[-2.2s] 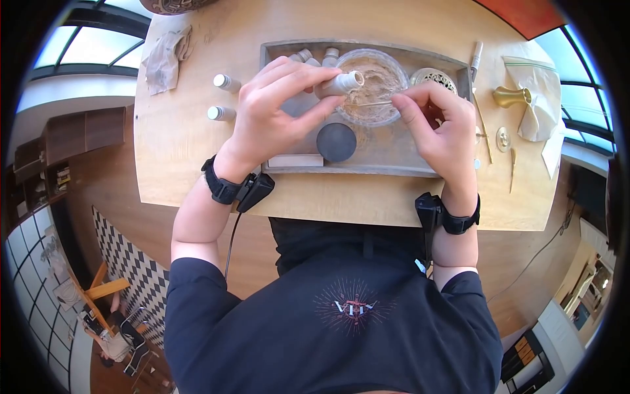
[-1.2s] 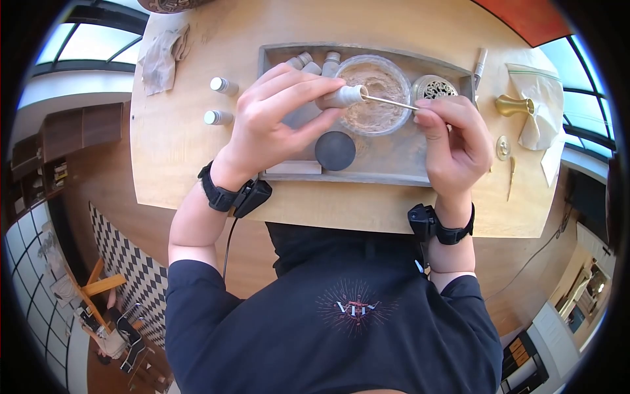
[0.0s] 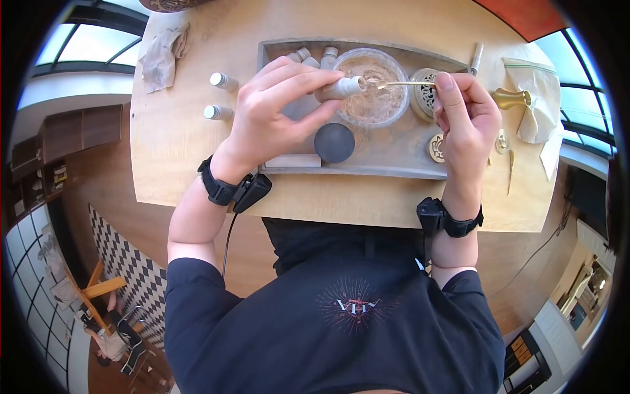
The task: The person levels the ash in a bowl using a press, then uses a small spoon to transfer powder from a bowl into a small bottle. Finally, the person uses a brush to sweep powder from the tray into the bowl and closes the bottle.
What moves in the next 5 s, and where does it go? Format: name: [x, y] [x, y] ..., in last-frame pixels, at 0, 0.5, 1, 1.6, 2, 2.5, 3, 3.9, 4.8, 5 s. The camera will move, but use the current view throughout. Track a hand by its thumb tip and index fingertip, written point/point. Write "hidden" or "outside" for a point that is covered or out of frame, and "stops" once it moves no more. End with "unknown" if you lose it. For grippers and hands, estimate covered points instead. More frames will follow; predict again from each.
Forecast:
small brass spoon: [408, 84] [412, 87] [378, 102] [404, 79] [391, 85] [403, 88] [397, 87] [394, 92] [403, 82] [401, 83]
right hand: [439, 77]/[433, 85] [441, 88]/[446, 91] [396, 98]/[402, 96] [434, 71]/[428, 78] [418, 85]/[419, 84] [437, 93]/[444, 95] [426, 94]/[433, 93] [418, 89]/[429, 102] [439, 82]/[439, 88] [433, 85]/[432, 88]

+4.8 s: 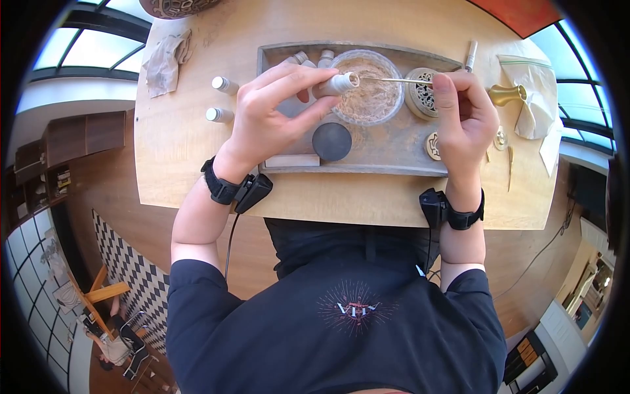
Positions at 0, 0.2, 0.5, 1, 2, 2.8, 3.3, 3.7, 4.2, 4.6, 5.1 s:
small brass spoon: [396, 80] [393, 81] [394, 80] [395, 80] [377, 89] [393, 84] [395, 83] [387, 91] [383, 98] [383, 101] [399, 81]
left hand: [328, 99]/[337, 71] [329, 101]/[338, 71] [328, 100]/[334, 71] [324, 97]/[325, 70] [325, 95]/[324, 67] [326, 99]/[332, 72] [331, 102]/[345, 77] [331, 103]/[345, 76] [329, 100]/[337, 73] [330, 100]/[338, 74] [332, 105]/[341, 80]
right hand: [431, 77]/[431, 84] [424, 80]/[425, 84] [424, 79]/[424, 83] [424, 76]/[424, 82] [404, 83]/[406, 84] [420, 73]/[417, 80] [424, 74]/[419, 80] [412, 88]/[417, 90] [403, 90]/[408, 92] [399, 91]/[403, 96] [430, 71]/[424, 79]

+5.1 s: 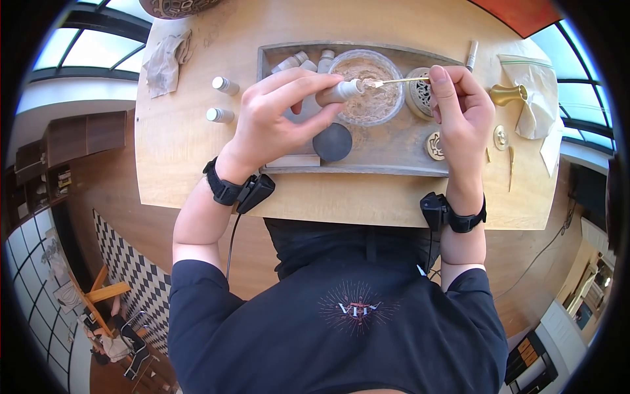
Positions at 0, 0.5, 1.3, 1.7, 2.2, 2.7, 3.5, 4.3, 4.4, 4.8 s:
small brass spoon: [400, 81] [400, 86] [388, 95] [398, 80] [399, 88] [388, 103] [391, 85] [387, 105] [387, 105] [401, 84]
right hand: [431, 71]/[424, 79] [430, 88]/[435, 90] [410, 83]/[411, 88] [426, 73]/[422, 77] [426, 86]/[431, 90] [407, 91]/[411, 93] [418, 81]/[421, 83] [409, 95]/[414, 96] [408, 95]/[411, 95] [425, 72]/[422, 80]

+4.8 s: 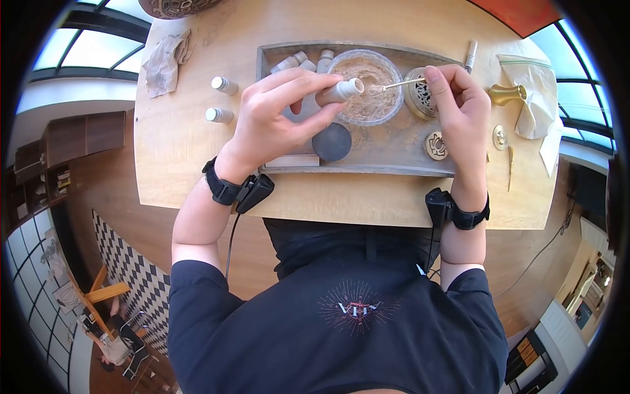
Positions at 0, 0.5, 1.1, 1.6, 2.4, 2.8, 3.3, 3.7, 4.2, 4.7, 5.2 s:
small open glass bottle: [341, 92] [342, 96] [340, 94] [336, 91] [341, 87] [360, 173] [372, 250] [401, 249] [395, 267] [394, 250] [377, 246]
small brass spoon: [401, 84] [396, 82] [367, 88] [404, 84] [391, 108] stops
small brass-handled brush: [510, 167] [510, 167] [510, 167] hidden hidden [511, 163] [518, 155] [474, 257] [487, 264] [489, 252] [430, 242]
left hand: [333, 106]/[341, 81] [336, 110]/[344, 84] [331, 110]/[337, 82] [333, 107]/[332, 82] [344, 104]/[331, 71] [371, 199]/[352, 156] [378, 265]/[368, 240] [398, 265]/[394, 240] [392, 279]/[387, 261] [391, 263]/[386, 245] [382, 252]/[379, 239]
right hand: [425, 72]/[422, 80] [423, 70]/[419, 77] [389, 80]/[394, 80] [436, 81]/[444, 85] [490, 154]/[495, 154] [505, 171]/[512, 168] [517, 165]/[519, 166] [477, 271]/[473, 262] [485, 278]/[491, 273] [484, 272]/[476, 267] [461, 251]/[466, 249]

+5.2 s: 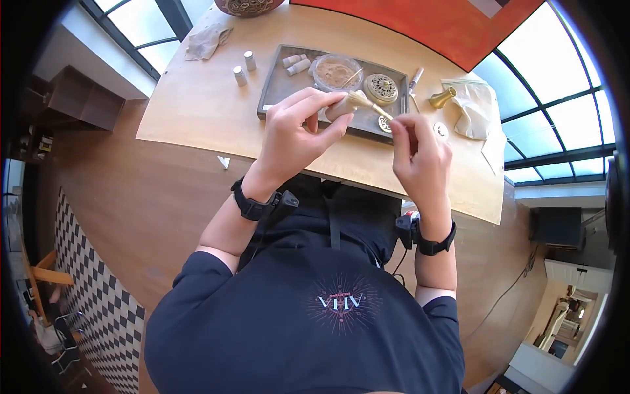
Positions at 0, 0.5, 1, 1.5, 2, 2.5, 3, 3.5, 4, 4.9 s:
small open glass bottle: [341, 107] [343, 102] [340, 107] [341, 107] [347, 110] [343, 105] [345, 114] [346, 119] [343, 110] [344, 119]
small brass-handled brush: [374, 106] [386, 102] [377, 102] [370, 100] [366, 95] [372, 107] [364, 101] [369, 107] [373, 113] [369, 108]
left hand: [344, 118]/[342, 97] [342, 114]/[339, 95] [343, 117]/[339, 100] [344, 117]/[340, 100] [346, 121]/[344, 101] [341, 117]/[340, 98] [344, 124]/[343, 103] [342, 131]/[344, 108] [340, 125]/[341, 104] [340, 133]/[341, 111]
right hand: [399, 120]/[404, 123] [403, 120]/[406, 124] [400, 115]/[401, 119] [393, 112]/[396, 115] [391, 105]/[394, 108] [395, 113]/[396, 117] [390, 108]/[392, 112] [395, 110]/[396, 111] [396, 115]/[397, 117] [394, 110]/[396, 111]

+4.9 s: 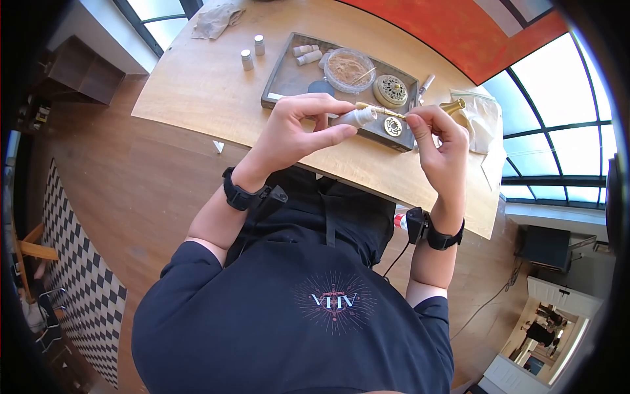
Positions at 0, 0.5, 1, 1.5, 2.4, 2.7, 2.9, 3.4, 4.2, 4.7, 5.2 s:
small open glass bottle: [355, 118] [353, 112] [348, 118] [353, 114] [345, 102] [322, 106] [321, 102] [335, 108] [360, 131] [351, 125] [338, 118]
small brass-handled brush: [382, 110] [388, 118] [388, 113] [393, 107] [415, 123] [448, 155] [442, 159] hidden hidden hidden hidden
small silver bottle cap: hidden hidden hidden hidden [420, 148] [420, 148] [420, 148] [428, 139] [378, 127] [369, 118] [354, 114]
left hand: [349, 133]/[353, 110] [345, 128]/[350, 105] [349, 133]/[351, 109] [343, 128]/[349, 109] [338, 112]/[346, 102] [319, 111]/[328, 102] [317, 105]/[327, 96] [332, 112]/[340, 102] [356, 132]/[365, 131] [348, 120]/[358, 131] [336, 118]/[345, 117]
right hand: [408, 117]/[409, 118] [411, 123]/[413, 126] [410, 124]/[410, 126] [414, 121]/[414, 124] [429, 139]/[425, 142] [451, 171]/[450, 176] [445, 171]/[449, 173] [426, 139]/[432, 140] [379, 135]/[375, 115] [366, 119]/[375, 114] [353, 106]/[366, 111]

